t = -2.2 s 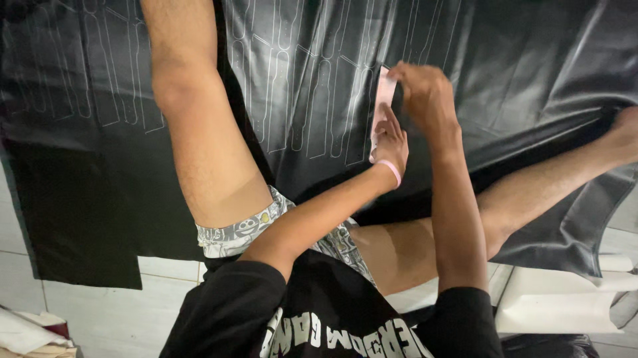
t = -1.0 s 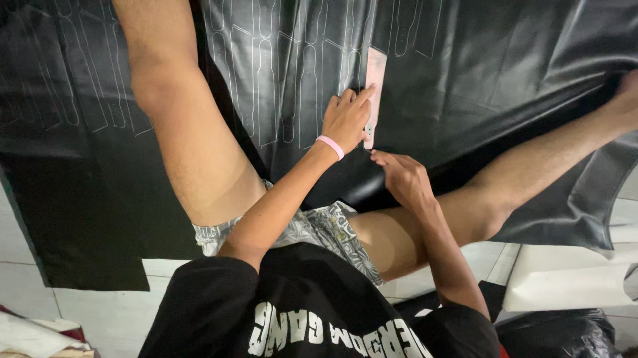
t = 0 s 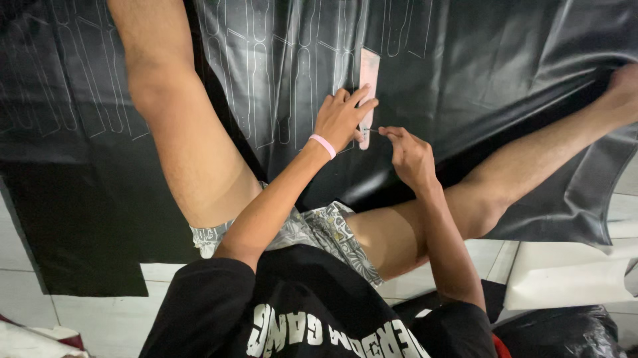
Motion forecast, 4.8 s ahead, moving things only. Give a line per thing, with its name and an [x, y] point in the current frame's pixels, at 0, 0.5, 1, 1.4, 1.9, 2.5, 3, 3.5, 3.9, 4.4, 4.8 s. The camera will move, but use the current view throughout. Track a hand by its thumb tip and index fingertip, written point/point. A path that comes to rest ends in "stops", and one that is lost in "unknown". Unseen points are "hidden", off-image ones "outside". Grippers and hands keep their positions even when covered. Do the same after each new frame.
long pink strap template: [367, 98] [336, 89] [380, 94] [379, 106] [375, 105] [377, 106] stops
thin marking pen: [376, 130] hidden hidden hidden [442, 133] [443, 133] [428, 111] [411, 86] [395, 63] [384, 121] [378, 158]
left hand: [358, 140]/[374, 102] [328, 104]/[320, 84] [366, 117]/[373, 99] [366, 140]/[368, 95] [364, 141]/[368, 98] [367, 144]/[369, 99] [372, 138]/[389, 116] [376, 150]/[395, 129] [396, 125]/[393, 109] [367, 141]/[373, 118] [369, 141]/[371, 115]
right hand: [394, 137]/[385, 133] [474, 78]/[465, 76] [390, 137]/[398, 109] [377, 152]/[390, 110] [375, 150]/[386, 113] [375, 152]/[386, 114] [409, 117]/[410, 101] [389, 138]/[388, 135] [407, 58]/[401, 61] [410, 129]/[398, 112] [395, 167]/[385, 161]

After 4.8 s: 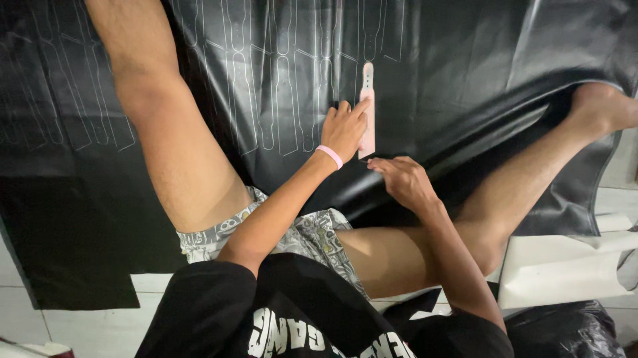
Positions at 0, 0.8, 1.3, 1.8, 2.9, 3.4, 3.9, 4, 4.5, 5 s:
long pink strap template: [368, 110] [368, 110] [368, 109] [368, 109] [389, 106] [382, 103] stops
thin marking pen: [367, 161] [378, 88] [380, 80] [379, 81] hidden [443, 139] stops
left hand: [358, 145]/[359, 120] [358, 144]/[364, 116] [359, 147]/[377, 116] [360, 146]/[377, 115] [382, 117]/[392, 119] [370, 139]/[367, 101] [373, 140]/[372, 98] [372, 140]/[372, 98] [376, 146]/[373, 101] [377, 146]/[373, 101]
right hand: [384, 169]/[374, 164] [394, 93]/[386, 89] [392, 80]/[387, 80] [392, 79]/[387, 78] [451, 103]/[449, 101] [379, 156]/[391, 113] stops

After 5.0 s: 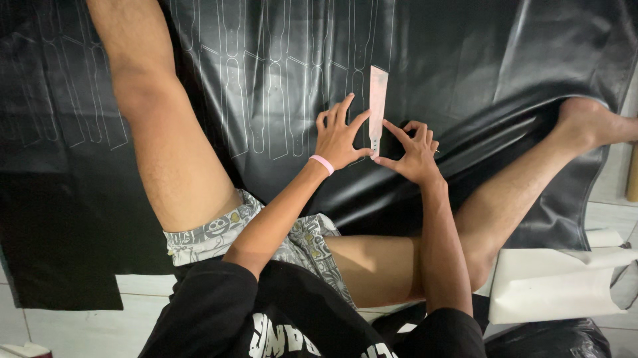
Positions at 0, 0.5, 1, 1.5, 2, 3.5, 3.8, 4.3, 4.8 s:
thin marking pen: [438, 151] [424, 128] [408, 101] [391, 72] [397, 81] [384, 151] [382, 152] [384, 143] [386, 140]
left hand: [371, 156]/[369, 112] [376, 150]/[388, 132] [384, 160]/[394, 147] [392, 136]/[393, 117] [377, 131]/[382, 106] [370, 156]/[367, 124] [370, 156]/[367, 125] [370, 156]/[380, 118] [371, 154]/[385, 120]
right hand: [373, 164]/[386, 123] [410, 123]/[404, 116] [390, 146]/[385, 138] [401, 66]/[395, 67] [413, 89]/[407, 86] [401, 157]/[393, 152] [402, 158]/[391, 153] [404, 150]/[394, 144] [403, 145]/[395, 139]

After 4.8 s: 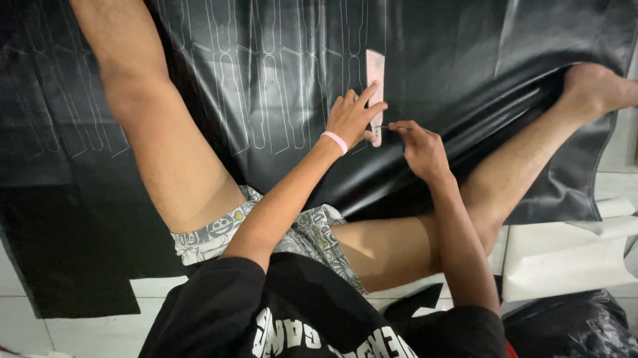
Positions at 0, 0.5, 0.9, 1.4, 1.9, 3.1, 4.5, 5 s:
long pink strap template: [376, 97] [278, 111] [277, 106] outside stops
thin marking pen: [387, 126] [380, 132] [375, 137] [370, 141] hidden [356, 164] hidden hidden
left hand: [372, 142]/[384, 107] [284, 126]/[272, 115] [289, 104]/[279, 96] outside outside outside [240, 88]/[199, 81] [225, 99]/[184, 92]
right hand: [404, 130]/[396, 125] [421, 111]/[414, 108] [353, 135]/[361, 123] [362, 138]/[371, 133] [381, 139]/[390, 138] [351, 158]/[358, 158] [489, 89]/[533, 116] [488, 71]/[554, 89]

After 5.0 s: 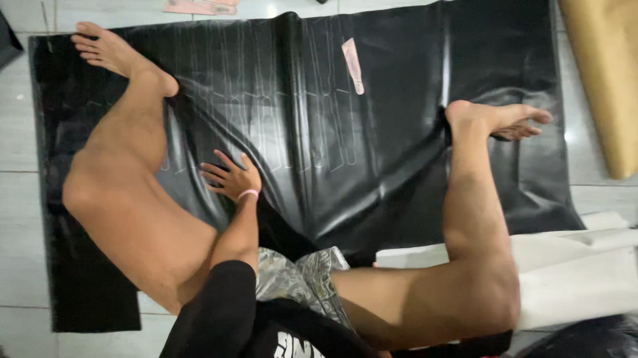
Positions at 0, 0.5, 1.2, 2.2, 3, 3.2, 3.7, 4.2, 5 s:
short pink scribbled strap template: [353, 66] [353, 66] [353, 66] [353, 66] [358, 49] [354, 46] [350, 30] [350, 34] [351, 36]
left hand: [242, 150]/[210, 145] [246, 117]/[214, 113] [332, 111]/[325, 96] [355, 105]/[352, 88] [325, 51]/[313, 30] [329, 76]/[322, 58] [346, 119]/[342, 81] [352, 119]/[348, 79] [354, 120]/[351, 81]
right hand: [454, 110]/[518, 120] [460, 105]/[520, 119] [424, 136]/[469, 141] [381, 227]/[397, 226] [364, 139]/[372, 111] [361, 134]/[368, 106] [353, 123]/[360, 96] [358, 122]/[365, 95] [359, 125]/[366, 98]

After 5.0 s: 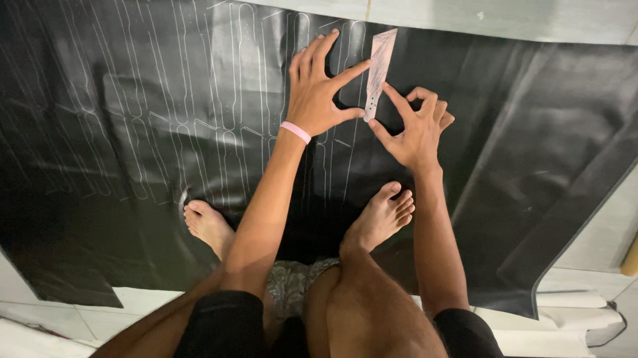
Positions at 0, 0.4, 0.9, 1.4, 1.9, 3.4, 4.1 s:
short pink scribbled strap template: [378, 75] [377, 74] [379, 72] [378, 73] [379, 71] [377, 75] [409, 65]
thin marking pen: hidden hidden hidden hidden [416, 28] [381, 111] hidden
left hand: [364, 117]/[368, 66] [366, 118]/[368, 66] [372, 110]/[391, 82] [369, 114]/[392, 83] [403, 94]/[395, 74] [368, 117]/[378, 75] [399, 86]/[400, 77]
right hand: [369, 124]/[385, 89] [371, 125]/[387, 90] [395, 113]/[384, 98] [391, 84]/[391, 82] [450, 35]/[426, 30] [394, 121]/[389, 116] [473, 111]/[462, 112]

